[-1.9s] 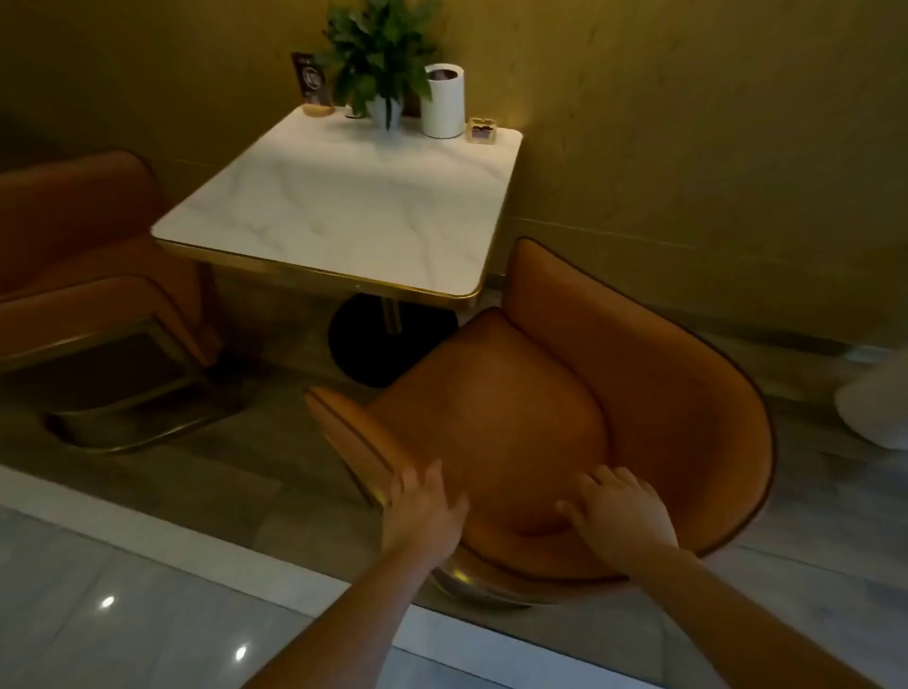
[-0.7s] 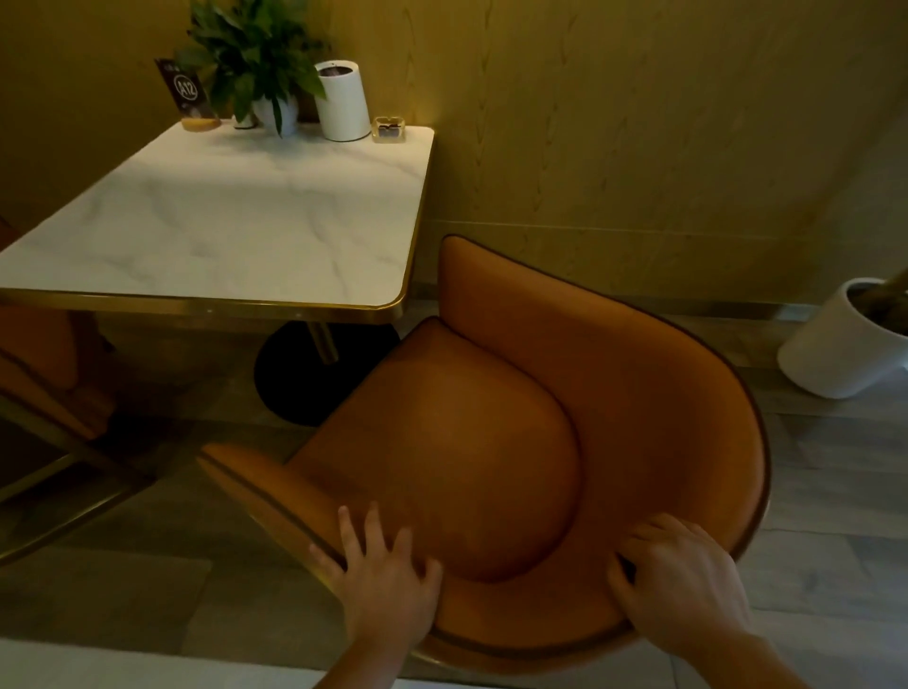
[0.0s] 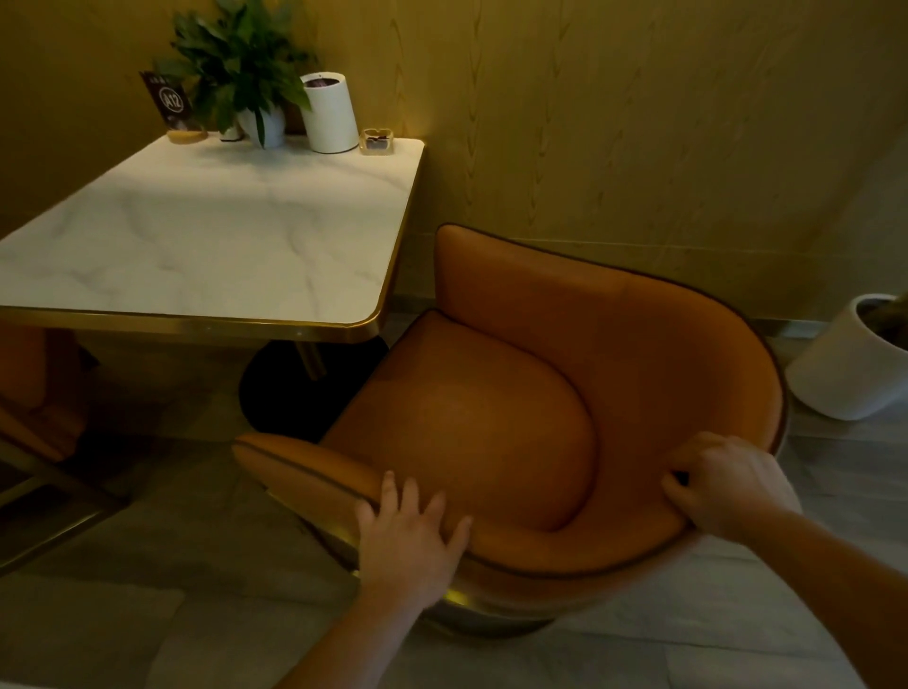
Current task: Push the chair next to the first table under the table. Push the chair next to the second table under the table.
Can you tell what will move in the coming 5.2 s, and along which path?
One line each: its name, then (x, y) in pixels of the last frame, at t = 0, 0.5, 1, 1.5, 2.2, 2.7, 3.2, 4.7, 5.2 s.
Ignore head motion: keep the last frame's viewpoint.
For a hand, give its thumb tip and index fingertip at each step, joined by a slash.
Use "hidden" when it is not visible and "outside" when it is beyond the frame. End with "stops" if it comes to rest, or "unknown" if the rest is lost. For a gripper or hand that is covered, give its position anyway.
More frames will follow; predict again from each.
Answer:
orange leather armchair: (525, 426) (548, 404) (562, 383) (588, 351) (589, 298) (596, 288) (617, 270) (617, 270) hidden
left hand: (471, 506)/(442, 489) (500, 462)/(476, 471) (505, 443)/(480, 434) (540, 402)/(511, 401) (568, 341)/(538, 344) (568, 332)/(539, 335) (564, 304)/(528, 283) outside outside
right hand: (660, 471)/(673, 481) (699, 412)/(714, 425) (641, 402)/(648, 405) (659, 351)/(669, 361) (657, 295)/(666, 302) (657, 292)/(674, 300) (646, 272)/(651, 278) outside outside

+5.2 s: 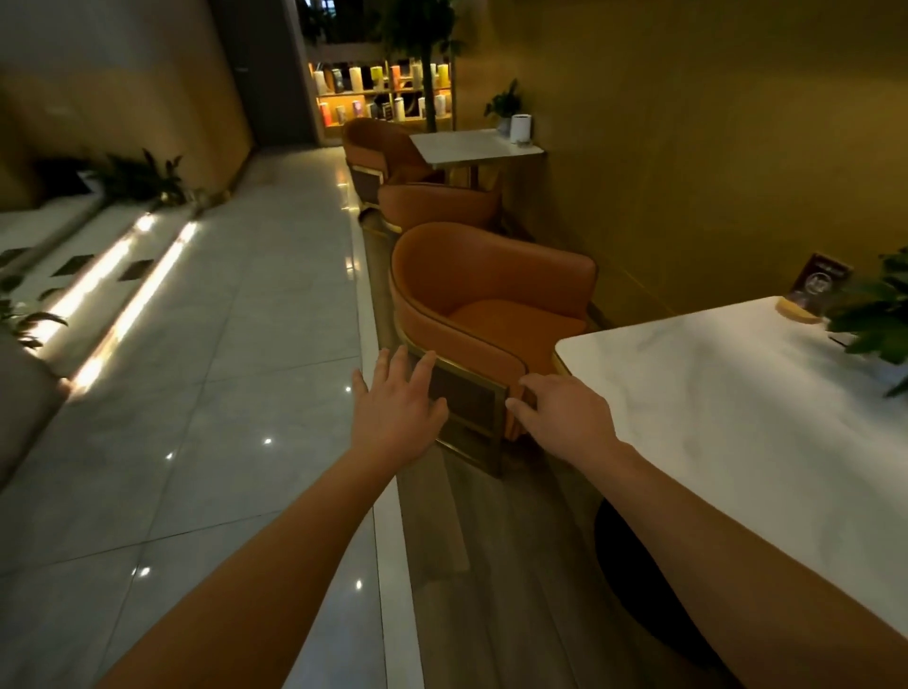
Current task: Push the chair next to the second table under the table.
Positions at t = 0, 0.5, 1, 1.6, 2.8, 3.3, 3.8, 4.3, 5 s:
orange leather armchair: (490, 327) (490, 327) (490, 327) (490, 327) (486, 321) (508, 318) (525, 314) (552, 308) (573, 307)
left hand: (444, 386)/(427, 342) (395, 291)/(387, 262) (378, 246)/(379, 227) (397, 246)/(407, 237) (420, 265)/(429, 262) (451, 253)/(461, 251) (473, 248)/(484, 248) (504, 242)/(516, 242) (526, 243)/(539, 241)
right hand: (503, 391)/(515, 383) (451, 310)/(464, 309) (427, 276)/(443, 275) (434, 285)/(449, 289) (442, 300)/(439, 310) (462, 293)/(460, 301) (482, 284)/(478, 295) (512, 281)/(506, 289) (533, 279)/(530, 286)

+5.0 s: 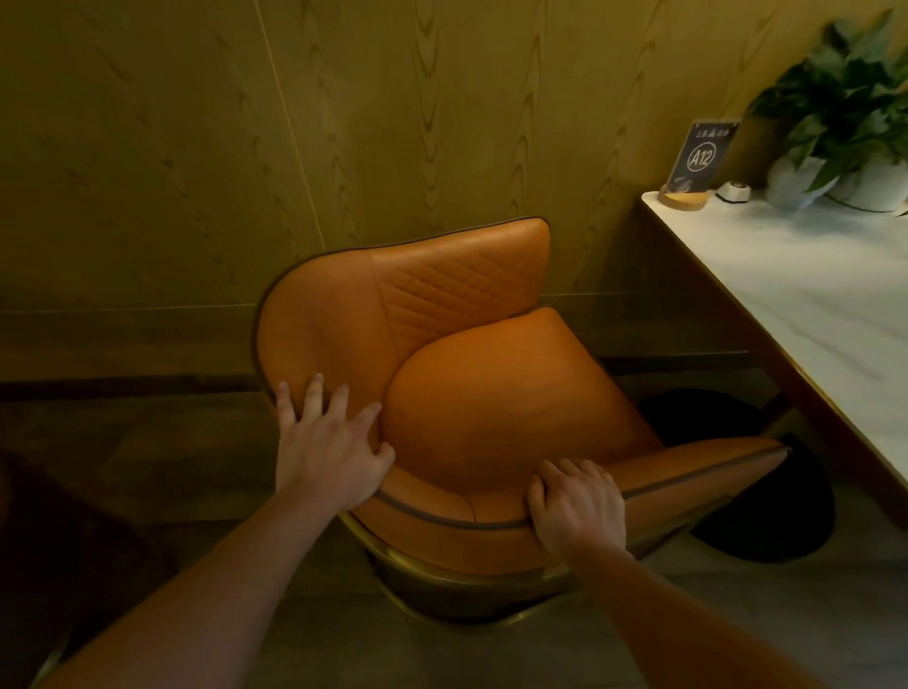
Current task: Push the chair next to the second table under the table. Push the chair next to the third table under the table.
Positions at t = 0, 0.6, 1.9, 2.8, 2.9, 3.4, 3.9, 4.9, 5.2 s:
orange leather armchair: (482, 415) (325, 411) stops
left hand: (395, 435)/(376, 397) (381, 433)/(362, 372) unknown
right hand: (535, 475)/(539, 493) (522, 464)/(541, 439) unknown

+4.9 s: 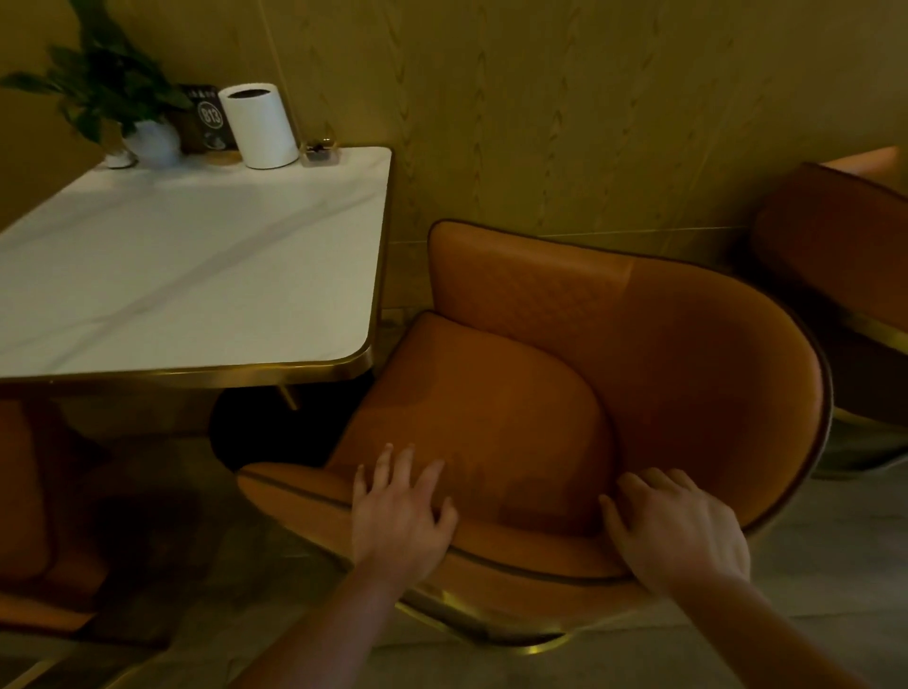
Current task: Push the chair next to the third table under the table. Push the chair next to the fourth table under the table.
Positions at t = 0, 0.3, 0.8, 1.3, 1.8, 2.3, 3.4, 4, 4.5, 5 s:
orange leather armchair: (546, 426) (555, 400) (561, 374) (560, 357) (563, 340) (558, 330) (445, 399) stops
left hand: (450, 497)/(437, 461) (472, 448)/(456, 422) (511, 405)/(489, 383) (529, 369)/(506, 356) (548, 346)/(525, 339) (555, 334)/(529, 332) (634, 252)/(578, 206) (508, 458)/(294, 320) unknown
right hand: (604, 491)/(616, 496) (614, 432)/(628, 441) (638, 376)/(647, 382) (647, 331)/(654, 338) (657, 303)/(656, 307) (660, 289)/(663, 297) (721, 220)/(688, 200) (649, 212)/(580, 167) unknown

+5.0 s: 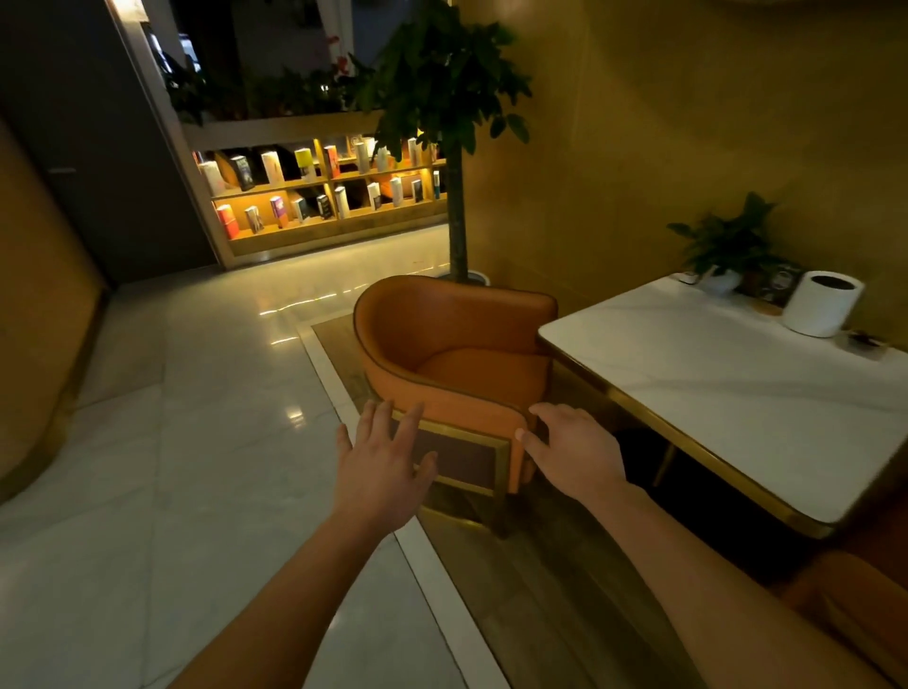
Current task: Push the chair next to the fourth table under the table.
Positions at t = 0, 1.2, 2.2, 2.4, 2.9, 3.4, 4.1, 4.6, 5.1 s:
orange leather armchair: (454, 384) (454, 384) (451, 373) (454, 371) (471, 360) (496, 348) (508, 335) (516, 327) (524, 324)
left hand: (435, 444)/(413, 393) (355, 332)/(365, 316) (387, 348)/(391, 343) (389, 344)/(395, 336) (412, 324)/(416, 320) (444, 306)/(448, 301) (464, 294)/(468, 289) (475, 287)/(478, 285) (484, 283)/(486, 282)
right hand: (518, 429)/(530, 412) (417, 349)/(435, 348) (431, 369)/(435, 381) (431, 364)/(433, 377) (450, 349)/(449, 360) (481, 333)/(480, 342) (497, 319)/(495, 327) (508, 310)/(508, 319) (517, 306)/(517, 314)

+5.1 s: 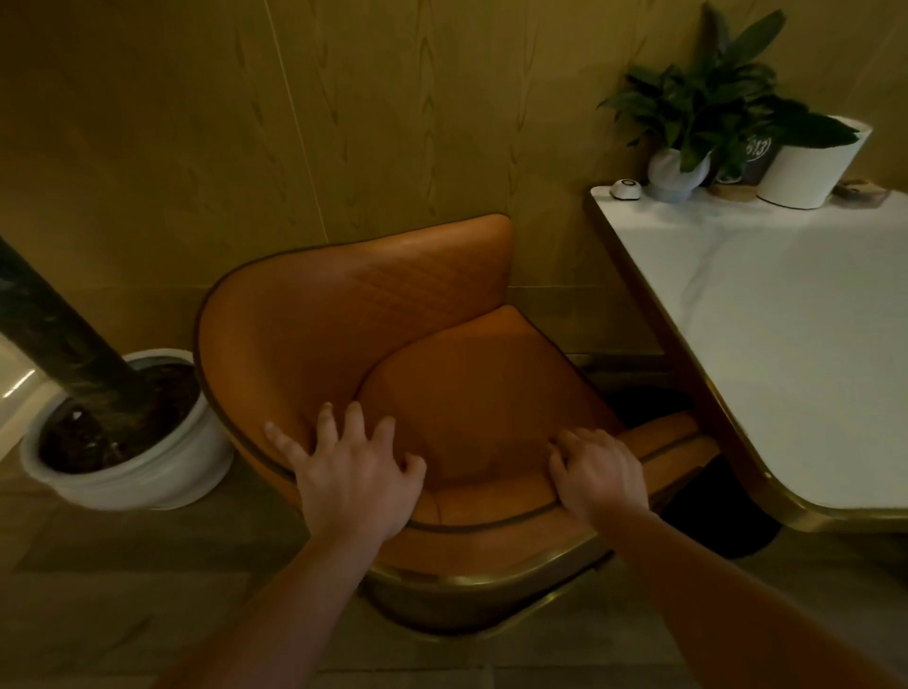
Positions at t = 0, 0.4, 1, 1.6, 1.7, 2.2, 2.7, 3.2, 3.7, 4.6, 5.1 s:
orange leather armchair: (433, 419) (436, 399) (435, 394) (435, 394) (435, 394) (435, 394) (435, 394) (435, 394) (435, 394) (448, 386) (446, 384)
left hand: (412, 453)/(384, 434) (418, 437)/(390, 421) (408, 405)/(380, 373) (258, 310)/(263, 256) (244, 292)/(250, 240) (300, 242)/(308, 203) (349, 239)/(368, 212) (369, 248)/(392, 229) (410, 265)/(431, 247) (421, 272)/(448, 256) (441, 269)/(468, 253)
right hand: (553, 441)/(555, 456) (553, 420)/(554, 437) (534, 413)/(546, 416) (468, 356)/(498, 352) (454, 341)/(489, 337) (456, 281)/(491, 280) (461, 275)/(494, 282) (482, 307)/(516, 320) (515, 395)/(563, 392) (548, 444)/(604, 401) (545, 443)/(607, 417)

